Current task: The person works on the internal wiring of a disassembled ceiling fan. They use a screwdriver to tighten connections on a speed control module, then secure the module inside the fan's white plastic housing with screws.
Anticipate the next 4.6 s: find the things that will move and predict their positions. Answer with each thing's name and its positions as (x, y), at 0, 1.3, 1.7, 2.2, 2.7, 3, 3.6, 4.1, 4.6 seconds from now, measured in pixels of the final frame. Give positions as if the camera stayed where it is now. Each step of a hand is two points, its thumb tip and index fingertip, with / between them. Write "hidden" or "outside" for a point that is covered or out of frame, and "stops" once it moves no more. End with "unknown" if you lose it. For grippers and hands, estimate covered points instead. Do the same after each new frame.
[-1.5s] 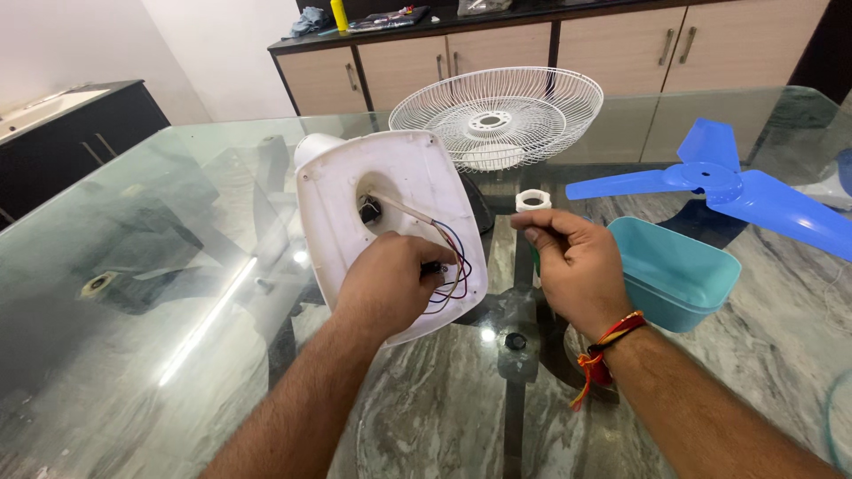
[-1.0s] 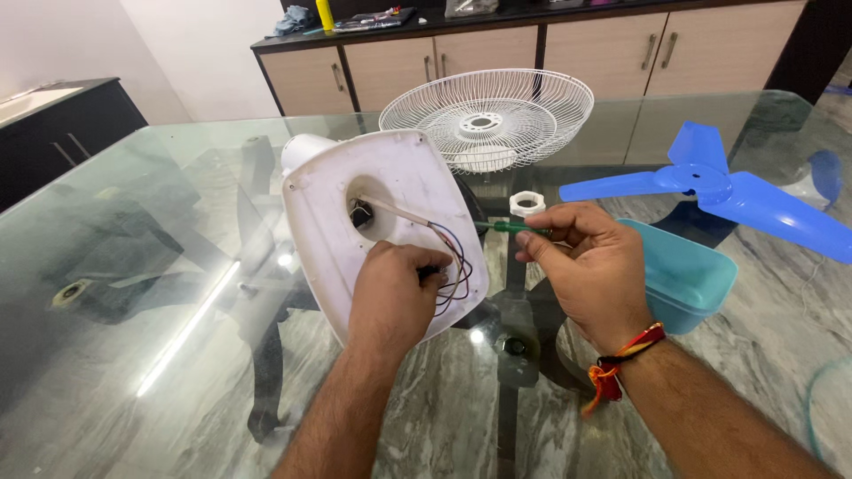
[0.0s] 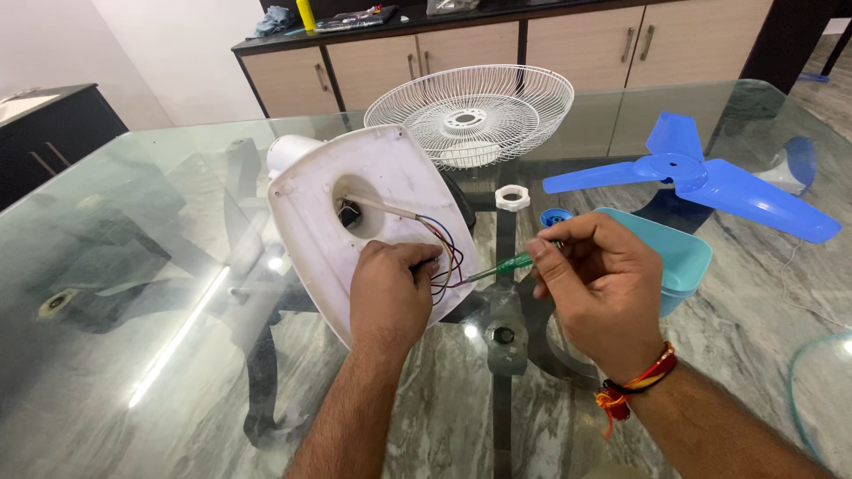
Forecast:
green screwdriver: (516, 262) (479, 267) (478, 269) (477, 268) (475, 271) (470, 275) (482, 274) (502, 277) (537, 264)
left hand: (431, 263)/(436, 250) (432, 268)/(437, 254) (432, 267)/(437, 253) (432, 269)/(437, 255) (433, 270)/(438, 256) (440, 269)/(439, 258) (439, 269)/(438, 247) (428, 280)/(435, 247) (428, 279)/(433, 233)
right hand: (534, 247)/(538, 245) (484, 279)/(493, 266) (480, 282)/(491, 265) (479, 281)/(492, 264) (475, 283)/(487, 266) (467, 293)/(461, 265) (459, 285)/(474, 273) (505, 291)/(508, 274) (537, 264)/(551, 260)

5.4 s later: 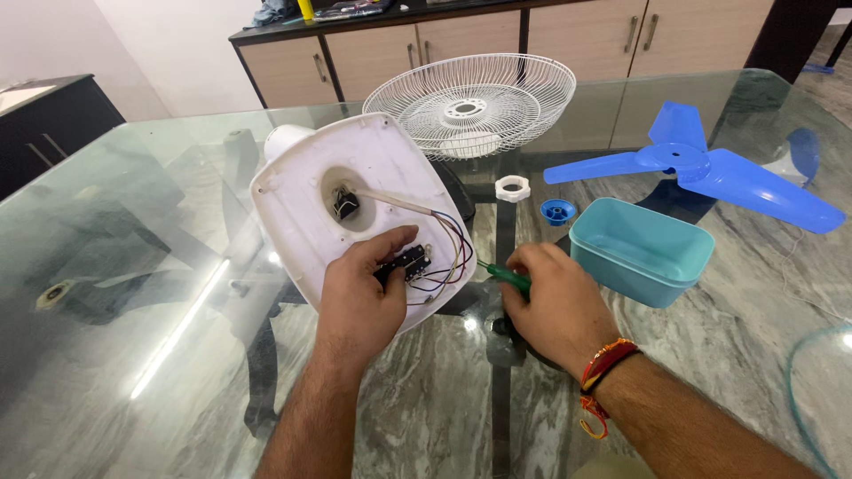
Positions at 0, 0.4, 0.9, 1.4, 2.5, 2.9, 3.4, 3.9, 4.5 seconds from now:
white plastic fan housing: (362, 222) (369, 229) (380, 227) (384, 231) (380, 231) (379, 233) (377, 230) stops
green screwdriver: (506, 275) (480, 270) (489, 281) (489, 281) (489, 281) (489, 281) (489, 281) (489, 281) hidden
small metal screw: hidden hidden hidden (423, 305) (433, 303) (443, 316) (471, 292) (463, 284) (453, 273)
left hand: (396, 270)/(413, 228) (306, 249)/(312, 224) (327, 254)/(319, 229) (329, 258)/(318, 226) (326, 260)/(318, 234) (327, 260)/(319, 234) (330, 258)/(326, 238) (340, 251)/(314, 226) (428, 273)/(429, 248)
right hand: (505, 291)/(516, 271) (466, 313)/(466, 303) (443, 340)/(431, 300) (441, 332)/(427, 316) (441, 338)/(434, 308) (449, 318)/(448, 311) (480, 301)/(475, 286) (488, 319)/(482, 317) (460, 288)/(455, 271)

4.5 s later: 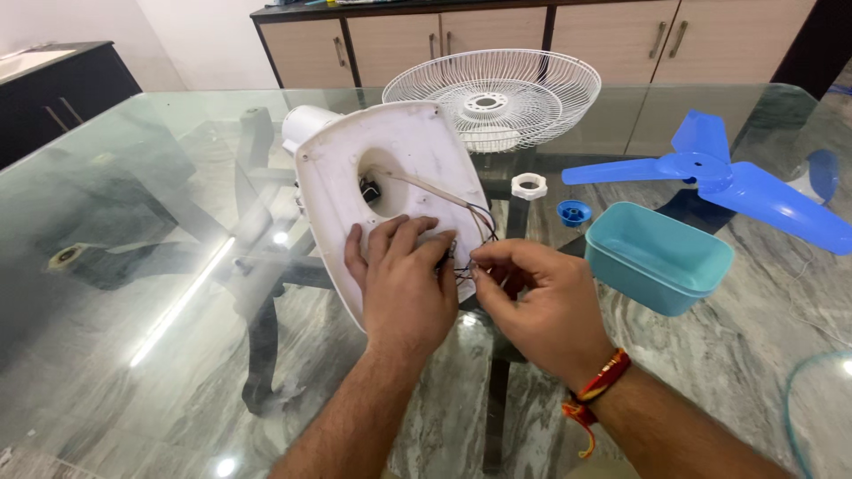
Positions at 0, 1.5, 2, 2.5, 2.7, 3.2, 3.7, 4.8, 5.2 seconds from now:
small metal screw: (473, 263) hidden (450, 249) (452, 250) (453, 249) (454, 246) hidden (455, 246) hidden
left hand: (447, 262)/(448, 238) (434, 272)/(448, 237) (435, 272)/(447, 238) (437, 273)/(447, 235) (435, 274)/(446, 236) (436, 271)/(448, 235) (435, 276)/(448, 235) (434, 266)/(448, 235) (448, 261)/(450, 241)
right hand: (479, 278)/(475, 261) (459, 250)/(471, 214) (458, 248)/(456, 236) (457, 257)/(458, 244) (458, 253)/(462, 240) (457, 253)/(460, 244) (453, 253)/(456, 242) (464, 247)/(467, 237) (535, 249)/(532, 233)

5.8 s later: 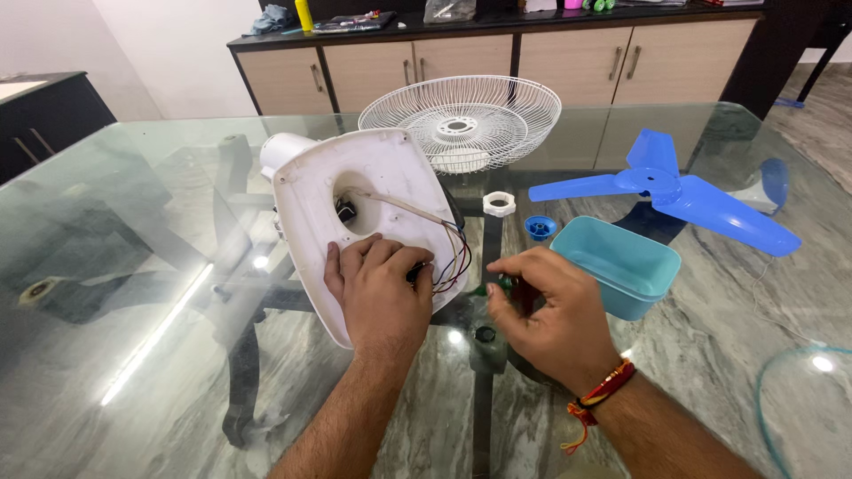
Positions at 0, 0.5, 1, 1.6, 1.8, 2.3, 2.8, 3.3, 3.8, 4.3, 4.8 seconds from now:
white plastic fan housing: (370, 232) (367, 230) (368, 231) (369, 229) (367, 228) (367, 229) (365, 227) (377, 228) (362, 238) (378, 238) (391, 233)
green screwdriver: (506, 282) (476, 272) (469, 272) (471, 273) (466, 271) (466, 275) (485, 267) (503, 275) (510, 280) (529, 272) (504, 296)
left hand: (427, 269)/(425, 264) (430, 268)/(427, 259) (427, 269)/(424, 258) (429, 267)/(425, 258) (430, 266)/(426, 258) (425, 266)/(423, 251) (425, 267)/(421, 248) (390, 273)/(402, 254) (396, 318)/(402, 309) (390, 339)/(396, 333) (424, 323)/(427, 316)
right hand: (495, 293)/(494, 275) (471, 284)/(478, 264) (463, 284)/(467, 263) (457, 285)/(469, 265) (460, 280)/(462, 260) (462, 285)/(468, 271) (488, 276)/(493, 261) (504, 279)/(506, 267) (512, 274)/(517, 271) (518, 276)/(524, 272) (502, 307)/(509, 276)

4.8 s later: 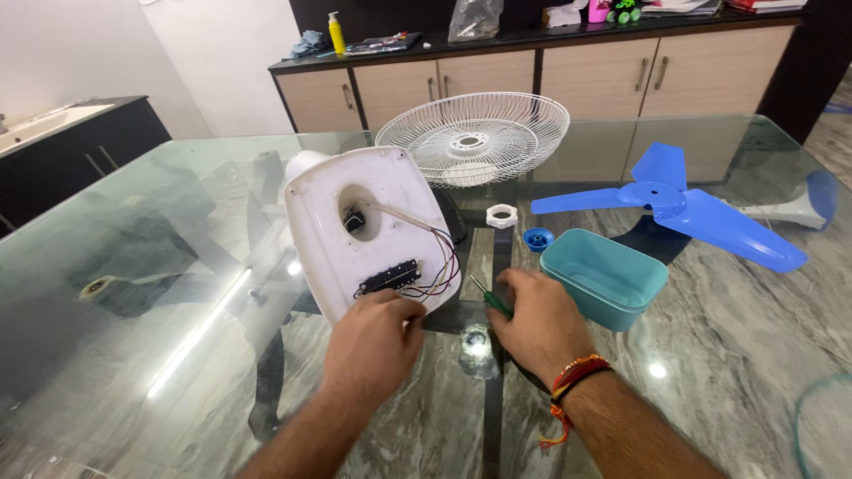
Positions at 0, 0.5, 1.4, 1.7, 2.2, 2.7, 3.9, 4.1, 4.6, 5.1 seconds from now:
green screwdriver: (494, 301) (519, 307) (511, 270) hidden hidden hidden hidden hidden hidden hidden
teal plastic container: (604, 277) (578, 271) (582, 283) (562, 294) (557, 294) (564, 298) stops
left hand: (415, 322)/(419, 317) (506, 318)/(504, 313) (506, 287)/(516, 251) (543, 323)/(525, 234) (549, 316)/(528, 246) (544, 315)/(531, 251) stops
right hand: (490, 311)/(499, 282) (566, 250)/(569, 243) (573, 321)/(610, 231) (568, 333)/(580, 242) (575, 298)/(564, 282) (562, 322)/(536, 302) (572, 320)/(537, 311) (588, 313)/(543, 283) (587, 327)/(538, 294) (587, 314)/(555, 293)

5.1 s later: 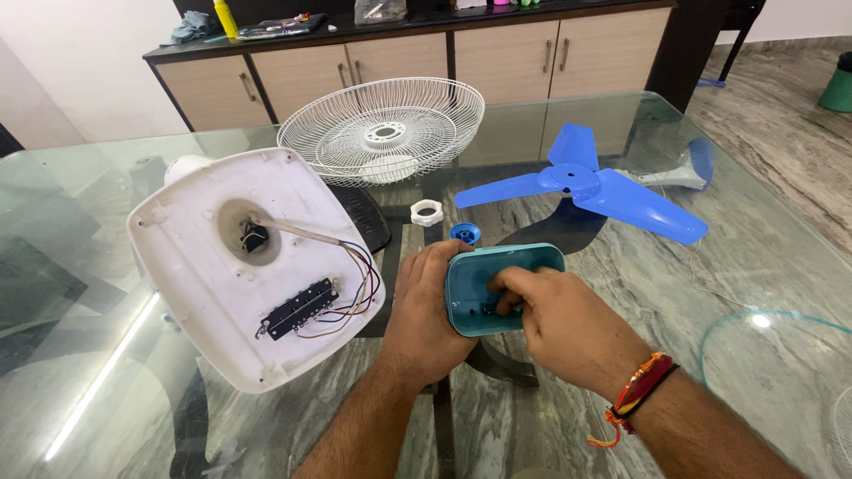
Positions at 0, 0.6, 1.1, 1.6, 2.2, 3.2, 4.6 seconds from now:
teal plastic container: (503, 289) (506, 289) (506, 287) (508, 286) (511, 286) (514, 289) (508, 258)
left hand: (490, 317)/(466, 247) (491, 315)/(468, 250) (491, 313)/(465, 245) (492, 312)/(468, 244) (487, 307)/(470, 245) (499, 318)/(473, 246) (488, 309)/(441, 238)
right hand: (528, 304)/(494, 286) (524, 310)/(486, 299) (520, 313)/(480, 302) (514, 320)/(481, 316) (498, 312)/(481, 312) (536, 326)/(499, 307) (495, 266)/(496, 262)

